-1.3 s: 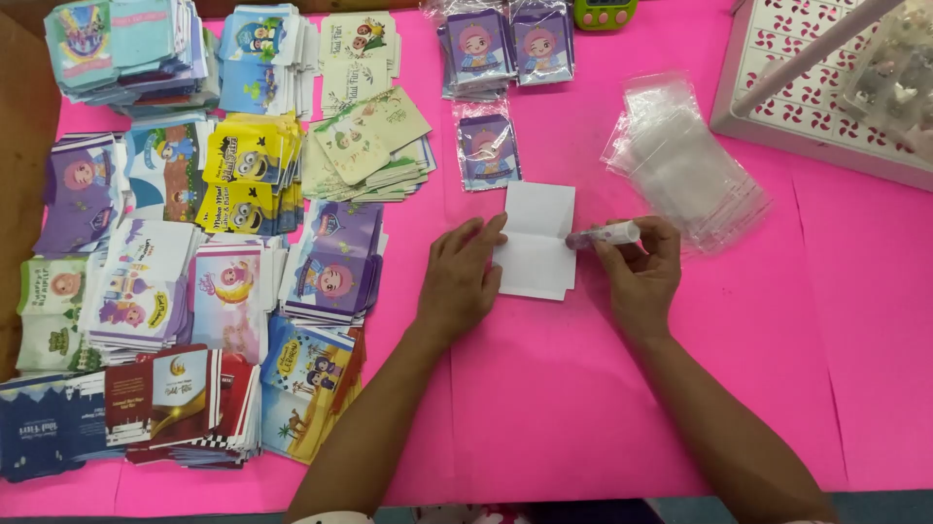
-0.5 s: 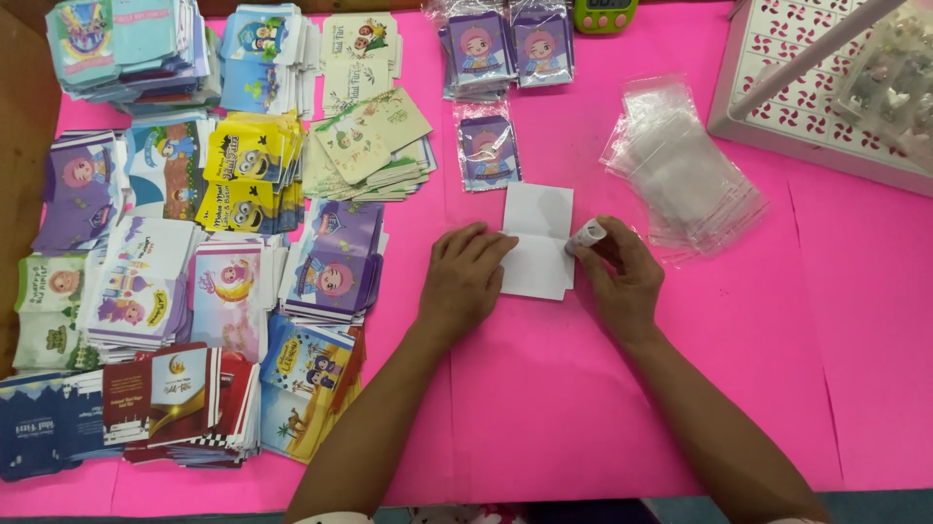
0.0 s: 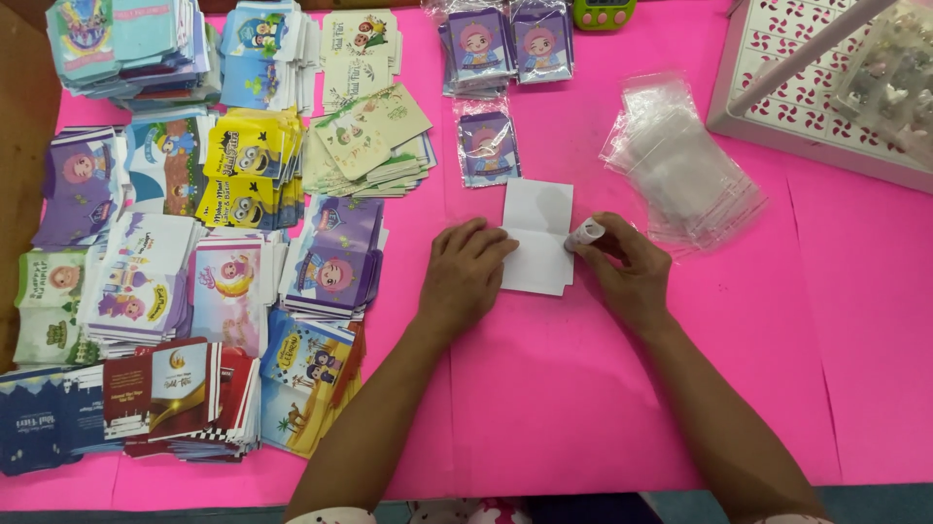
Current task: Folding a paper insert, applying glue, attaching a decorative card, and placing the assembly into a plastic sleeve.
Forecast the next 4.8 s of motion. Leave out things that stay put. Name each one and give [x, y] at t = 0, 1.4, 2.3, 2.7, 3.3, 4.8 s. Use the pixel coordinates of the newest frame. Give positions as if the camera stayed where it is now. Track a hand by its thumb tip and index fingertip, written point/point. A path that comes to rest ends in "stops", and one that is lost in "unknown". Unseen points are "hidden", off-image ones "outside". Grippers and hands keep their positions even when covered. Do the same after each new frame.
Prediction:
glue stick: [585, 234] [581, 271] [525, 283] [516, 278] [524, 280] [591, 281]
right hand: [579, 244]/[597, 215] [567, 283]/[582, 263] [518, 298]/[523, 273] [510, 291]/[514, 269] [520, 298]/[520, 274] [585, 295]/[579, 254]

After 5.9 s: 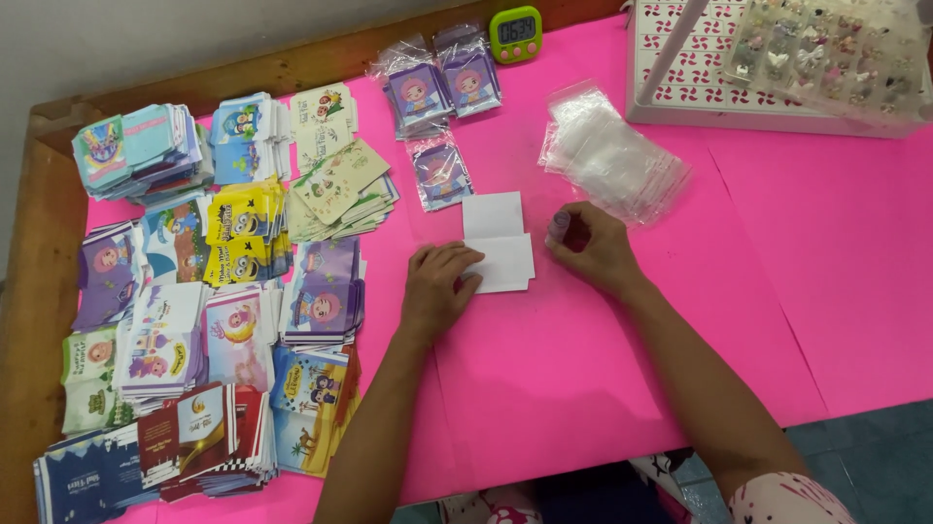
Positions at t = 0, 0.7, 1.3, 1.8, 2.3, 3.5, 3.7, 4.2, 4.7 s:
left hand: [476, 276]/[481, 256] [506, 288]/[502, 271] [519, 296]/[511, 285] [521, 288]/[518, 270] [519, 286]/[530, 266] [520, 306]/[528, 268] [519, 303]/[527, 267] [507, 295]/[516, 268] [503, 290]/[506, 280]
right hand: [547, 244]/[557, 216] [561, 266]/[568, 265] [548, 281]/[542, 261] [540, 287]/[529, 276] [532, 305]/[530, 297] [539, 299]/[537, 292] [539, 291]/[536, 285] stops

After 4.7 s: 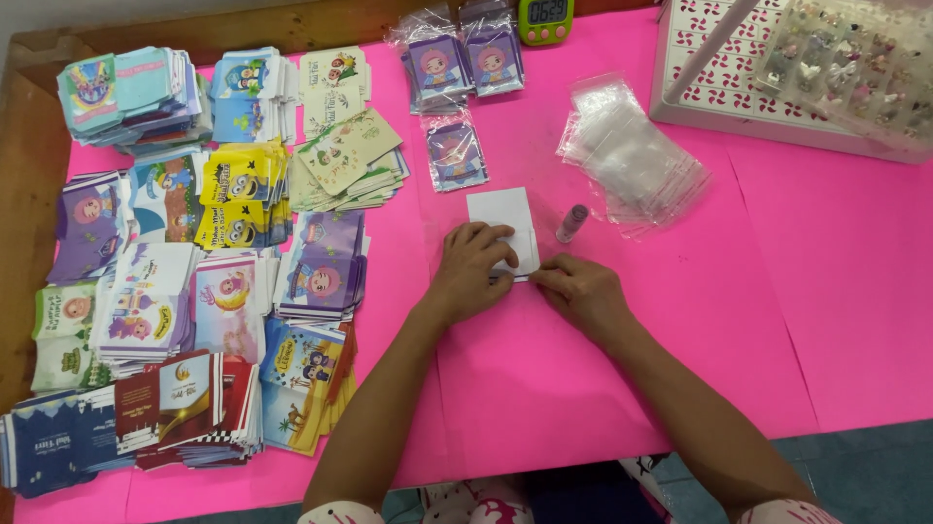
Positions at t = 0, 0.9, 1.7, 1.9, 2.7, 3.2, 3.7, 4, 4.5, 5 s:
purple and white paper envelope: [504, 234] [506, 235] [506, 235] [505, 235] [504, 238] [503, 241] [508, 260] stops
left hand: [507, 278]/[510, 268] [507, 286]/[507, 227] [491, 291]/[499, 231] [494, 257]/[489, 218] [473, 240]/[476, 192] [471, 242]/[473, 189] [470, 256]/[493, 252] [491, 258]/[491, 253] stops

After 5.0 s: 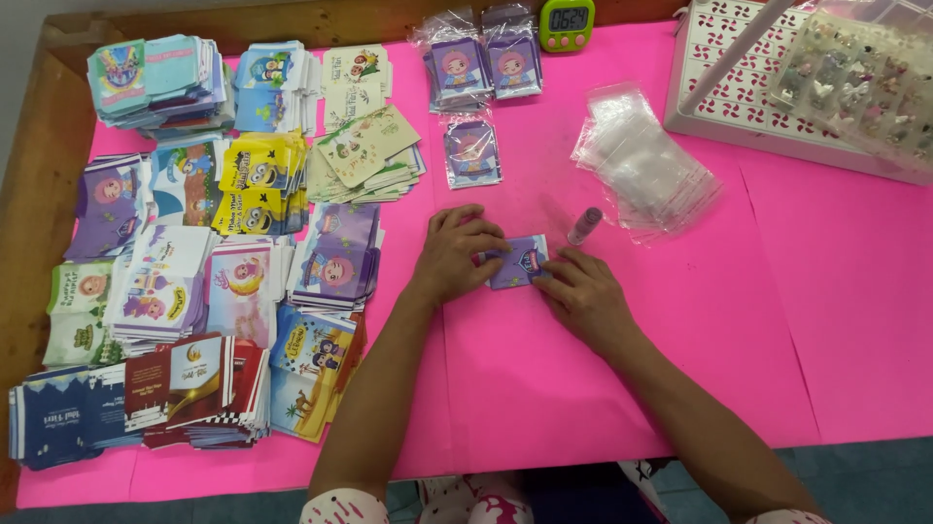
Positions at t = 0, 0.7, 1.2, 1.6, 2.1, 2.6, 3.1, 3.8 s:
purple and white paper envelope: [516, 262] [522, 261] [523, 261] [526, 262] [519, 277] [517, 277] [534, 275] [538, 280]
left hand: [497, 261]/[504, 248] [502, 255]/[527, 236] [502, 254]/[532, 235] [506, 257]/[535, 236] [534, 248]/[534, 240] [527, 245]/[532, 219] [533, 242]/[530, 226] [528, 238]/[529, 242]
right hand: [546, 288]/[536, 282] [543, 288]/[534, 279] [541, 291]/[532, 280] [541, 290]/[533, 281] [541, 292]/[537, 288] [560, 269]/[567, 255] [553, 273]/[556, 267] [559, 268]/[559, 269]

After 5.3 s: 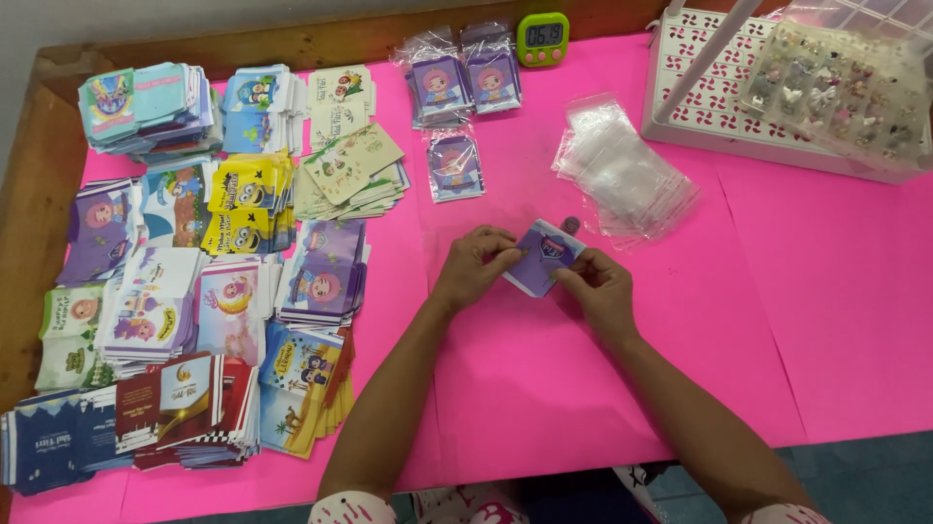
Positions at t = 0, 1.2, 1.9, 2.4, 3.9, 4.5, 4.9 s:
purple and white paper envelope: [542, 258] [516, 274] [510, 263] [513, 262] [507, 251] [488, 233] [486, 235]
clear plastic sleeve: hidden hidden hidden [635, 179] [500, 295] [518, 257] [514, 257]
left hand: [521, 253]/[520, 256] [519, 264]/[526, 230] [509, 257]/[521, 248] [510, 256]/[521, 247] [514, 248]/[514, 245] [487, 217]/[488, 236] [491, 220]/[485, 238]
right hand: [555, 271]/[564, 265] [554, 277]/[544, 277] [625, 234]/[627, 230] [619, 222]/[625, 220] [531, 293]/[525, 290] [525, 284]/[542, 239] [521, 252]/[521, 251]

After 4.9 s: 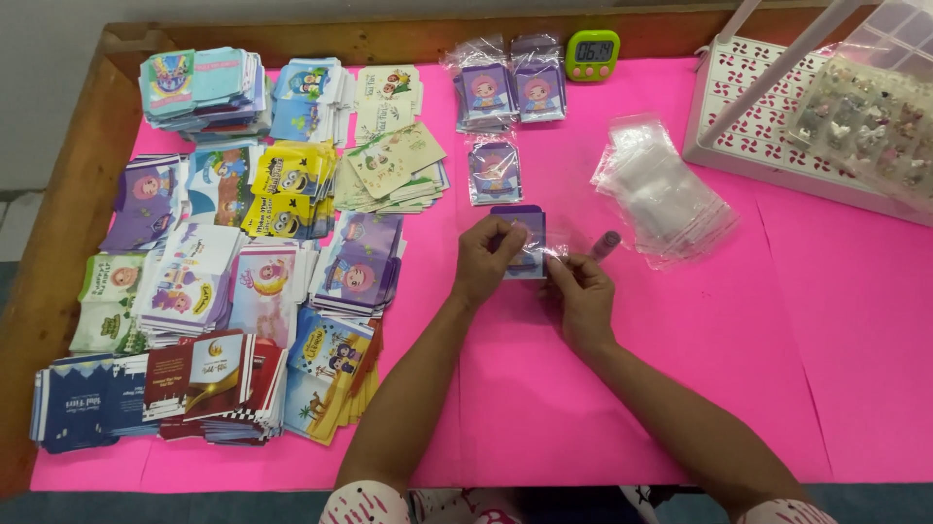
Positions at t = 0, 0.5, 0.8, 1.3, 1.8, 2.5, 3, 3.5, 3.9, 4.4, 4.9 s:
purple and white paper envelope: [519, 242] [516, 223] [519, 221] [516, 210] [521, 227] [517, 238] [519, 241] stops
clear plastic sleeve: [544, 266] [531, 293] stops
left hand: [526, 227]/[518, 245] [514, 229]/[515, 205] [518, 230]/[516, 199] [528, 240]/[507, 193] [533, 245]/[518, 205] [518, 237]/[518, 218] [518, 239]/[523, 222] [519, 239]/[524, 224] [518, 240]/[525, 223] [519, 242]/[528, 225] [516, 244]/[516, 207]
right hand: [549, 262]/[550, 261] [542, 269]/[544, 274] [532, 277]/[539, 279] [534, 272]/[543, 275] [537, 269]/[545, 275] [543, 265]/[544, 271] [545, 269]/[544, 274] [545, 269]/[544, 273] [544, 268]/[543, 272] [545, 269]/[544, 271] [538, 274]/[537, 271]

